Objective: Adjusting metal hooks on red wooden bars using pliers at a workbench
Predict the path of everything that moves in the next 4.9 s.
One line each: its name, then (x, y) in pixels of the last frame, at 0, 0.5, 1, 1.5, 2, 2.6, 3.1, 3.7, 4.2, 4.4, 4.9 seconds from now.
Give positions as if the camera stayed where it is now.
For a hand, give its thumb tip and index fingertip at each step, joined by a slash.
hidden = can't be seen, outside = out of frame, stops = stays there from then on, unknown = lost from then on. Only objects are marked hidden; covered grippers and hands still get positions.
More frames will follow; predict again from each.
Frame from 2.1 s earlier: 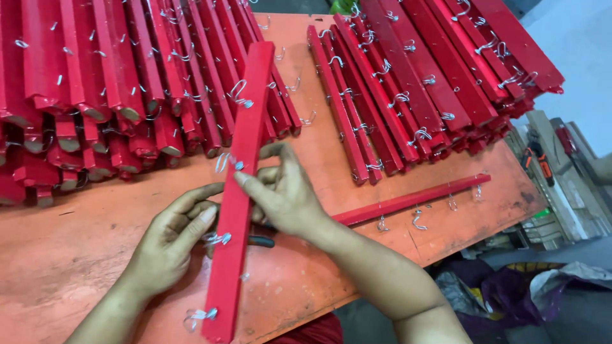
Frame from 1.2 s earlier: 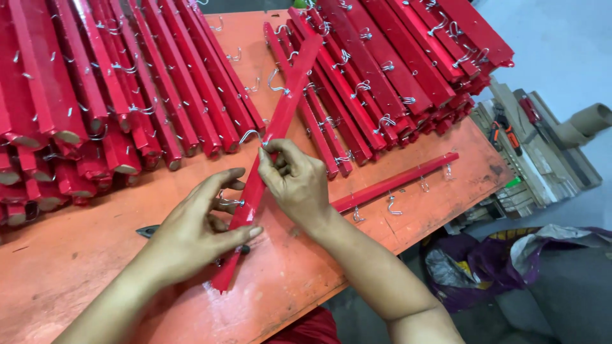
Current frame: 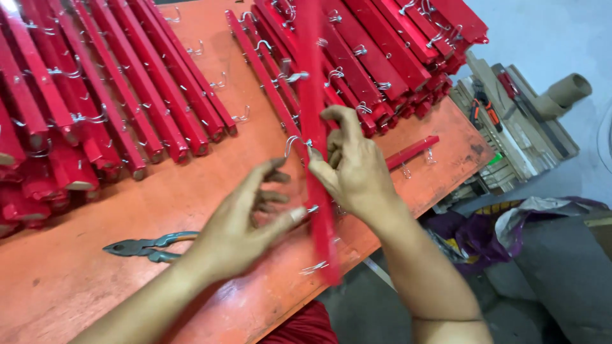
red wooden bar with metal hooks: (316, 143) (303, 139) (375, 162) (378, 155) (368, 159) (374, 158) stops
red wooden bar with metal hooks: (264, 81) (264, 81) (264, 81) (264, 81) (264, 81) (264, 81) (268, 89) (271, 90) (247, 73) (197, 79) (132, 157)
left hand: (301, 215)/(287, 163) (230, 155)/(197, 107) (298, 202)/(301, 183) (310, 202)/(311, 182) (302, 197)/(304, 176) (286, 177)/(286, 163) (245, 168)/(247, 155) (239, 173)/(242, 159) (221, 169)/(217, 141) (191, 151)/(175, 110) (84, 161)/(101, 139)
right hand: (312, 156)/(324, 121) (344, 160)/(339, 142) (395, 159)/(390, 154) (397, 151)/(388, 143) (346, 146)/(351, 145) (286, 135)/(296, 122) (291, 131)/(302, 125) (287, 124)/(299, 115) (300, 127)/(308, 113) (296, 121)/(291, 105) (282, 163)/(272, 145)

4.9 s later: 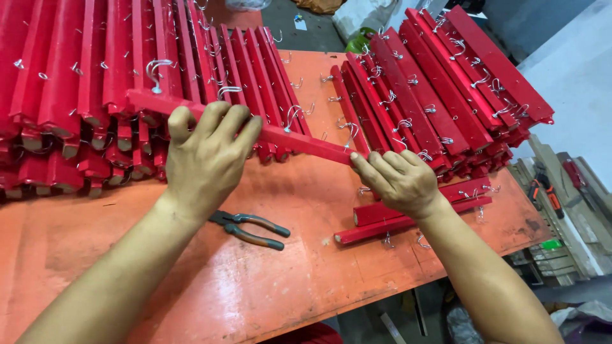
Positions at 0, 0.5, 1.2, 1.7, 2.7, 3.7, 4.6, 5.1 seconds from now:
red wooden bar with metal hooks: (268, 134) (285, 160) (251, 229) (247, 262) (230, 239) (235, 244) (221, 240) (214, 242)
left hand: (246, 127)/(256, 117) (253, 183)/(246, 175) (205, 186)/(206, 178) (199, 131)/(213, 129) (191, 105)/(224, 101) (200, 108)/(228, 109) (203, 114)/(223, 109) (199, 112)/(222, 107)
right hand: (360, 168)/(356, 153) (330, 145)/(326, 131) (261, 184)/(252, 194) (249, 214)/(233, 210) (236, 236)/(229, 222) (241, 243)/(228, 235) (232, 258)/(229, 263) (225, 289)/(222, 279)

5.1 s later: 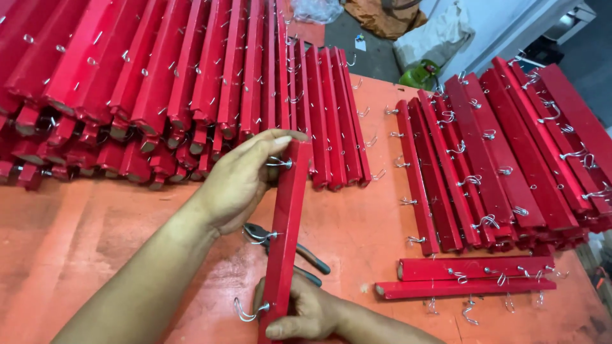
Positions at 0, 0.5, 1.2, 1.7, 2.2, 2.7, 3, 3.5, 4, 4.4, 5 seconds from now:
red wooden bar with metal hooks: (277, 287) (270, 285) (268, 281) (268, 278) (263, 276) (257, 277) (252, 281) (246, 279) (239, 283) (235, 288) (232, 291)
pliers with teal and orange handles: (285, 251) (285, 251) (285, 251) (285, 251) (285, 251) (285, 251) (285, 251) (285, 251) (285, 251) (279, 249) (297, 223)
left hand: (285, 140)/(307, 139) (271, 131)/(293, 127) (256, 120)/(287, 116) (250, 118)/(278, 111) (258, 133)/(274, 118) (268, 151)/(275, 124) (270, 157)/(267, 135) (259, 158)/(254, 136) (247, 159)/(241, 136) (248, 163)/(246, 138) (248, 172)/(245, 143)
right hand: (269, 333)/(262, 313) outside/(255, 341) outside/(259, 339) outside/(257, 333) outside/(263, 332) (247, 338)/(269, 325) (255, 340)/(263, 334) outside/(265, 324) (267, 280)/(284, 248) (279, 262)/(292, 244) (305, 231)/(288, 223)

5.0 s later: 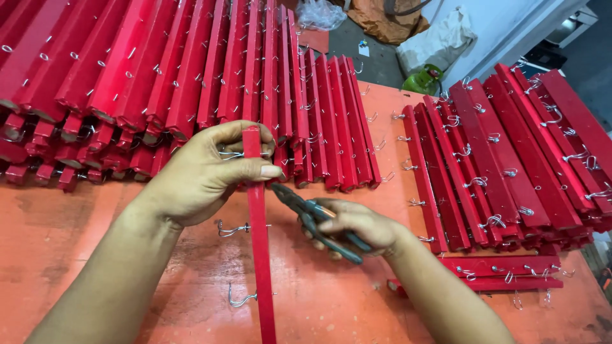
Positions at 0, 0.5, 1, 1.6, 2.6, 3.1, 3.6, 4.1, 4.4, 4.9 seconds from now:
red wooden bar with metal hooks: (263, 280) (266, 283) (269, 284) (262, 277) (285, 273) (284, 275) (262, 282) (263, 288) (263, 287) (256, 282)
pliers with teal and orange handles: (318, 220) (336, 180) (335, 175) (290, 214) (310, 219) (306, 217) (319, 215) (325, 237) (321, 236) (290, 264)
left hand: (275, 173)/(271, 147) (279, 173)/(275, 146) (286, 175)/(282, 144) (275, 168)/(270, 147) (273, 201)/(284, 175) (292, 236)/(297, 192) (282, 233)/(272, 206) (285, 241)/(268, 220) (285, 242)/(273, 212) (271, 233)/(262, 204)
right hand: (323, 228)/(306, 221) (349, 188)/(330, 195) (346, 177)/(331, 190) (304, 190)/(294, 244) (295, 250)/(291, 223) (286, 260)/(287, 228) (319, 228)/(318, 240) (336, 247)/(337, 263) (333, 244)/(342, 262) (297, 252)/(298, 292)

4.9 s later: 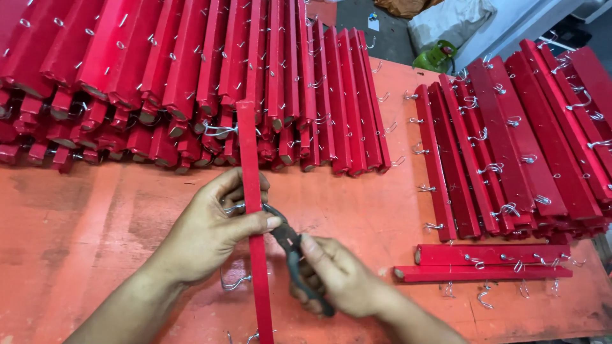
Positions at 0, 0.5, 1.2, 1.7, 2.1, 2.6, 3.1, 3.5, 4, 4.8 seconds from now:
red wooden bar with metal hooks: (259, 270) (271, 247) (329, 183) (326, 187) (319, 198) (300, 200) (298, 195) (308, 200) (291, 186) (296, 182)
pliers with teal and orange handles: (295, 254) (311, 239) (350, 196) (347, 196) (339, 197) (331, 201) (367, 226) (370, 227) (329, 237) (335, 211)
left hand: (276, 220)/(266, 189) (296, 176)/(292, 149) (283, 166)/(293, 166) (299, 202)/(299, 171) (330, 231)/(334, 185) (326, 230)/(319, 200) (322, 225)/(309, 197) (328, 228)/(314, 205) (316, 210)/(306, 179) (291, 179)/(301, 164)
right hand: (302, 240)/(303, 281) (314, 245)/(289, 238) (317, 231)/(322, 204) (313, 230)/(319, 201) (305, 244)/(312, 204) (302, 250)/(314, 217) (372, 244)/(354, 221) (376, 244)/(374, 244) (346, 225)/(333, 263) (331, 249)/(318, 225)

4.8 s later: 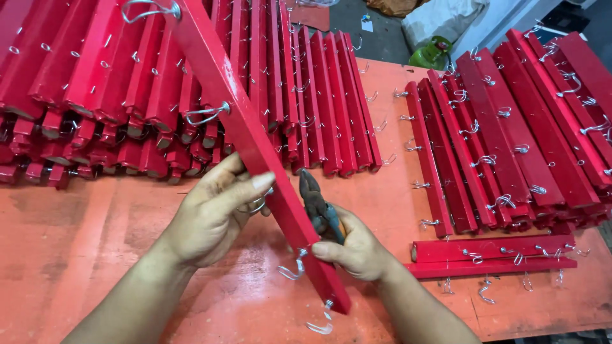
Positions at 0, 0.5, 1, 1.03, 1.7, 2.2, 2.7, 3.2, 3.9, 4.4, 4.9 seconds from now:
red wooden bar with metal hooks: (275, 183) (287, 184) (306, 176) (306, 178) (300, 226) (287, 245) (279, 258) (282, 262) (275, 266) (283, 275) (285, 275)
pliers with teal and orange handles: (318, 210) (349, 189) (350, 172) (350, 172) (333, 189) (316, 201) (306, 214) (309, 220) (335, 217) (344, 232) (346, 229)
left hand: (267, 180)/(277, 165) (270, 176)/(280, 174) (288, 201)/(315, 203) (291, 208)/(317, 207) (268, 176)/(290, 152) (266, 189)/(271, 172) (243, 132)/(287, 129) (268, 136)/(305, 136) (288, 170)/(297, 132) (291, 181)/(304, 149) (289, 187)/(303, 155)
right hand: (314, 248)/(304, 225) (352, 208)/(329, 179) (355, 172)/(336, 171) (356, 169)/(335, 167) (322, 183)/(300, 179) (300, 211)/(296, 214) (291, 233)/(286, 220) (294, 239)/(288, 224) (337, 221)/(323, 222) (353, 240)/(336, 247) (353, 236)/(345, 249)

